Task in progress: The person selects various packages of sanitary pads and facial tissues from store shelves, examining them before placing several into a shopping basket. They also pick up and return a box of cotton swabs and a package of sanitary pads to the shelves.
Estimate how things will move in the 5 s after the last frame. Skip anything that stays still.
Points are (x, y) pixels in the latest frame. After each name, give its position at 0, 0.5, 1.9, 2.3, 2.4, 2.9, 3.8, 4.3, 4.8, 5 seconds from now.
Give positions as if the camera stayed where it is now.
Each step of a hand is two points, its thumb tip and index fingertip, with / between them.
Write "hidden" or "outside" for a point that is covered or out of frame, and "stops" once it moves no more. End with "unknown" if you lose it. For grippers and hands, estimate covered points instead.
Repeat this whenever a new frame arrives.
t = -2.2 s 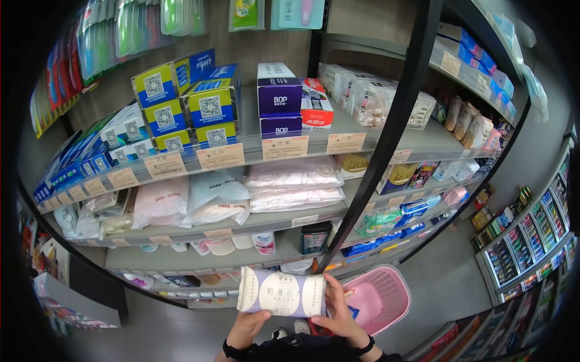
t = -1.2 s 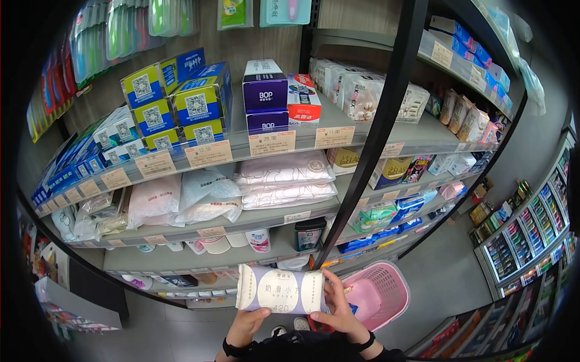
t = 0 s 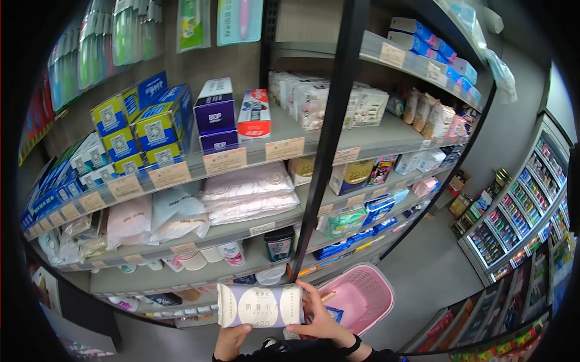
white and lavender sanitary pad pack: (260, 306) (284, 297) (318, 232) stops
left hand: (247, 325)/(244, 302) (246, 319)/(234, 288) (245, 327)/(239, 314) (247, 327)/(241, 314) (247, 327)/(241, 314) (250, 326)/(246, 314) (238, 321)/(234, 318) (235, 330)/(234, 328) unknown
right hand: (288, 329)/(298, 281) (311, 313)/(321, 281) (322, 235)/(323, 223) (321, 230)/(319, 221) (322, 230)/(320, 221) (323, 232)/(320, 224) (321, 310)/(327, 301) (311, 319)/(309, 310) unknown

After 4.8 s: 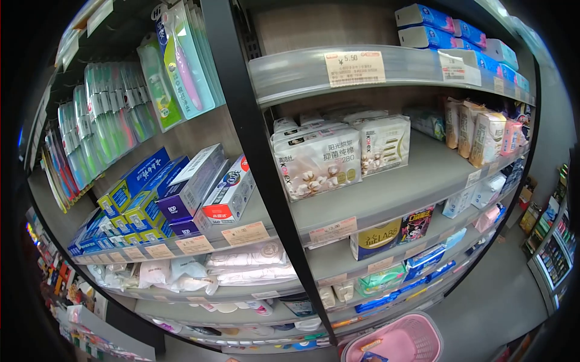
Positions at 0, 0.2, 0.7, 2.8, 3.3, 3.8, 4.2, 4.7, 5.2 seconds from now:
gold and white sanitary pad pack: hidden hidden (327, 356) hidden hidden outside (261, 345) (252, 343) (275, 346)

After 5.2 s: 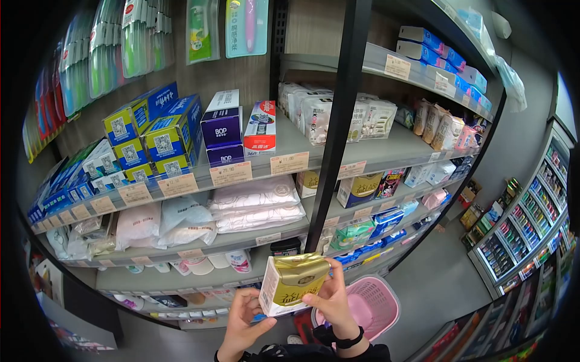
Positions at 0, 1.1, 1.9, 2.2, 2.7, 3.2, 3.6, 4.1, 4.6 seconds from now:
gold and white sanitary pad pack: (295, 284) (347, 212) (347, 200) (341, 197) (337, 194) stops
left hand: (279, 320)/(260, 296) (262, 326)/(260, 322) (262, 326)/(261, 322) (262, 325)/(263, 321) (257, 324)/(257, 321) (280, 270)/(283, 246) (309, 200)/(301, 169) (317, 195)/(303, 166) (317, 192)/(308, 175)
right hand: (301, 298)/(317, 259) (340, 216)/(363, 192) (333, 204)/(356, 186) (326, 203)/(349, 190) (323, 213)/(338, 209) (324, 222)/(332, 215) (325, 222)/(331, 210) (326, 224)/(332, 213) (336, 232)/(341, 222)

